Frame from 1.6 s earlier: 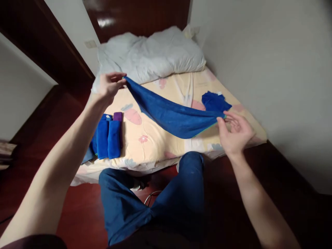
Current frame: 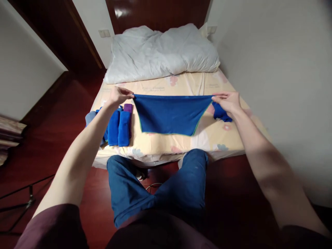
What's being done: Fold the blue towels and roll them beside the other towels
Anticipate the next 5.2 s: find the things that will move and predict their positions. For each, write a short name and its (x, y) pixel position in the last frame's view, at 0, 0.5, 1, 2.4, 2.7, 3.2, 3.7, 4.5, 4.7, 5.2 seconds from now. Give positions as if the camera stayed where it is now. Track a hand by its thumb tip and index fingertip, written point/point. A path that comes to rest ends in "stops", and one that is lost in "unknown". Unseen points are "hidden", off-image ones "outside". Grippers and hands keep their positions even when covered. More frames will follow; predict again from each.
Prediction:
blue towel with green trim: (171, 114) (167, 119) (167, 126) (167, 130) (167, 130) (167, 128) (167, 129) (167, 124) stops
left hand: (136, 96)/(133, 93) (139, 129)/(139, 128) (142, 138)/(141, 139) (146, 115)/(145, 115) (146, 112)/(145, 112) (146, 109)/(145, 110) (148, 114)/(146, 114) (148, 111)/(145, 107) (155, 129)/(156, 123) (140, 137)/(140, 136)
right hand: (210, 98)/(213, 95) (193, 129)/(194, 130) (190, 139)/(193, 139) (184, 115)/(187, 118) (185, 112)/(186, 115) (186, 111)/(187, 113) (183, 113)/(185, 115) (184, 109)/(187, 107) (176, 124)/(175, 118) (191, 137)/(191, 139)

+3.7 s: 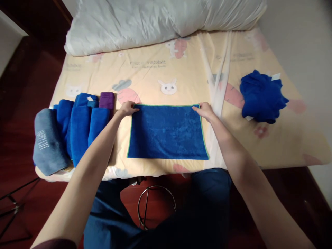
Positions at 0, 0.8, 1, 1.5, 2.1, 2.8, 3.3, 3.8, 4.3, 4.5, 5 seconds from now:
blue towel with green trim: (168, 131) (167, 125) (165, 126) (165, 128) (166, 133) (164, 141) (163, 139) (162, 150) (162, 147) stops
left hand: (138, 110)/(135, 109) (136, 107)/(132, 99) (148, 139)/(149, 127) (125, 152)/(126, 149) (123, 156)/(124, 158) (126, 168)/(124, 162) (128, 164)/(135, 155) (120, 178)/(129, 169) (122, 173)/(127, 169) (122, 170)/(125, 168) (122, 166)/(125, 164)
right hand: (192, 107)/(196, 110) (195, 101)/(200, 97) (181, 130)/(180, 118) (205, 153)/(204, 151) (205, 155)/(206, 156) (209, 167)/(208, 162) (204, 165)/(197, 157) (208, 173)/(200, 168) (208, 167)/(201, 161) (206, 165)/(204, 162) (207, 162)/(205, 163)

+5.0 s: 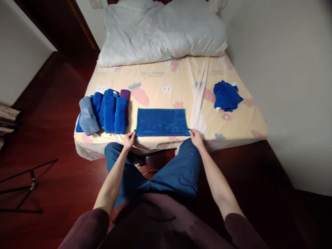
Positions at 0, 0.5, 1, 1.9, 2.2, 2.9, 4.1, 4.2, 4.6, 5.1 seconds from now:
left hand: (135, 133)/(136, 134) (135, 133)/(136, 134) (135, 133)/(135, 135) (146, 139)/(148, 132) (142, 139)/(144, 131) (138, 136)/(143, 130) (132, 139)/(137, 134) (132, 138)/(137, 134) (134, 131)/(133, 133) (134, 128)/(134, 130)
right hand: (189, 130)/(189, 134) (189, 132)/(189, 135) (188, 131)/(189, 135) (183, 137)/(178, 132) (184, 137)/(182, 132) (186, 135)/(181, 131) (188, 136)/(185, 132) (188, 135)/(186, 132) (188, 129)/(189, 134) (188, 129)/(187, 132)

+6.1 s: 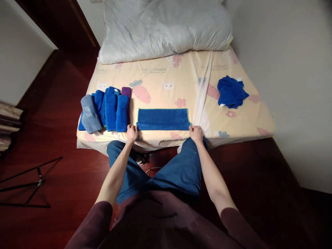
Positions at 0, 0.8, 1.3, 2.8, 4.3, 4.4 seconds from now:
left hand: (136, 126)/(136, 129) (141, 131)/(143, 122) (139, 130)/(142, 124) (137, 130)/(136, 127) (138, 131)/(139, 128) (138, 132)/(139, 128)
right hand: (190, 126)/(189, 129) (187, 131)/(184, 124) (189, 131)/(185, 124) (191, 128)/(192, 125) (191, 130)/(187, 126) (191, 129)/(186, 126)

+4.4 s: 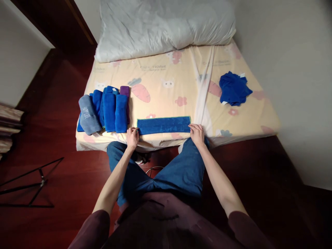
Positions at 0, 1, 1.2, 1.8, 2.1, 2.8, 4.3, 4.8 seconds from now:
left hand: (137, 132)/(139, 128) (137, 133)/(142, 127) (135, 134)/(141, 128) (135, 130)/(138, 126) (136, 126)/(136, 124) (137, 125)/(136, 123) (143, 126)/(142, 129) (142, 121)/(138, 128)

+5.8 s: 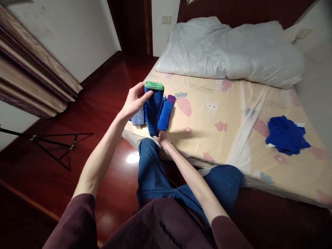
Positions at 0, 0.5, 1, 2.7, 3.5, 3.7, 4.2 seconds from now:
blue towel with green trim: (154, 109) (146, 104) (149, 103) (148, 109) stops
royal blue towel with white tag: (286, 136) (286, 136) (286, 136) (291, 132) (245, 141) (241, 144) (237, 145)
left hand: (154, 93)/(154, 88) (141, 88)/(141, 85) (140, 86)/(134, 76) (160, 142)/(160, 144) (165, 153)/(165, 152) (175, 162)/(181, 160) (188, 165)/(190, 166)
right hand: (154, 136)/(155, 132) (144, 128)/(146, 125) (145, 129)/(151, 119) (280, 138)/(285, 135) (202, 161)/(199, 161) (199, 164)/(196, 165) (195, 167)/(192, 169)

